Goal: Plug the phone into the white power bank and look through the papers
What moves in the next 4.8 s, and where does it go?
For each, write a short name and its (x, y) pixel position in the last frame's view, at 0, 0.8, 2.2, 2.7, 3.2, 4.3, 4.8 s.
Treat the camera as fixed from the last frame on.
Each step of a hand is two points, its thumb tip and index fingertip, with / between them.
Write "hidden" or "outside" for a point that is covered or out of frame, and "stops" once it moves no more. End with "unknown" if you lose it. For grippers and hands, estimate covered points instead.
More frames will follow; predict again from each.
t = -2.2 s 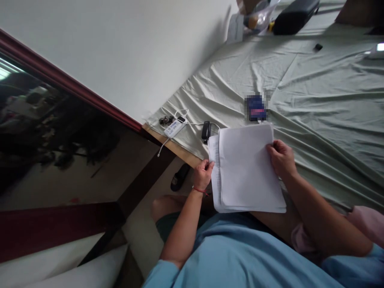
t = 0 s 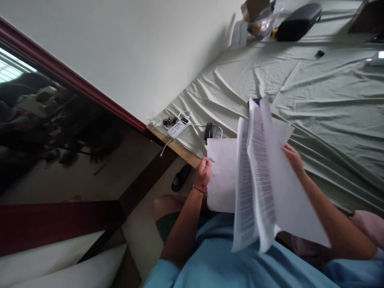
stack of white papers: (255, 178) (243, 174) (241, 175) (241, 176) (241, 179) stops
right hand: (275, 145)/(274, 142) (261, 152)/(260, 147) (259, 151)/(260, 151) (259, 152)/(260, 155) (257, 154)/(257, 154) (256, 157)/(257, 155) (257, 154)/(263, 158)

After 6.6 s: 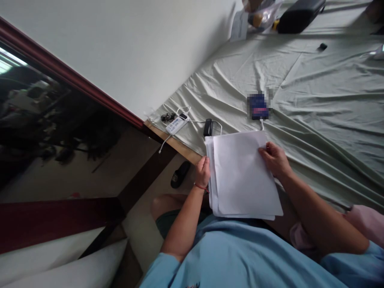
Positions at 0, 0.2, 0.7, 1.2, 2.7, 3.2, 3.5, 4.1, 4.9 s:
left hand: (208, 156)/(209, 165) (209, 156)/(210, 165) (208, 156)/(210, 163) (208, 157)/(210, 162) (209, 157)/(208, 166) (209, 157)/(212, 164) (210, 158)/(211, 165) (215, 153)/(215, 160) (218, 155)/(218, 163)

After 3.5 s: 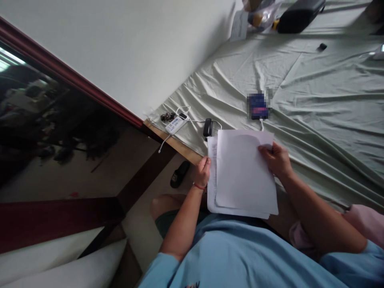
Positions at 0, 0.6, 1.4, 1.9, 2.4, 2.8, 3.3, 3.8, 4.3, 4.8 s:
stack of white papers: (244, 174) (244, 174) (245, 175) (250, 190) (250, 193) (250, 195) (248, 190) (234, 187) (232, 185) (235, 182)
black stapler: (208, 129) (208, 129) (208, 129) (208, 129) (208, 129) (208, 129) (208, 129) (207, 131) (209, 136) (210, 136)
left hand: (210, 157)/(211, 165) (214, 153)/(214, 160) (218, 155)/(218, 163) (226, 164)/(227, 171) (226, 169)/(229, 171) (229, 170)/(228, 180) (228, 176)/(232, 178) (210, 183)/(218, 186) (208, 181)/(214, 184) (211, 181)/(217, 183)
right hand: (259, 148)/(260, 150) (263, 146)/(269, 153) (259, 148)/(266, 155) (257, 146)/(249, 136) (242, 147)/(242, 153) (233, 148)/(235, 152) (230, 140)/(235, 148) (207, 126)/(205, 125) (203, 137)/(200, 134) (205, 140)/(201, 138)

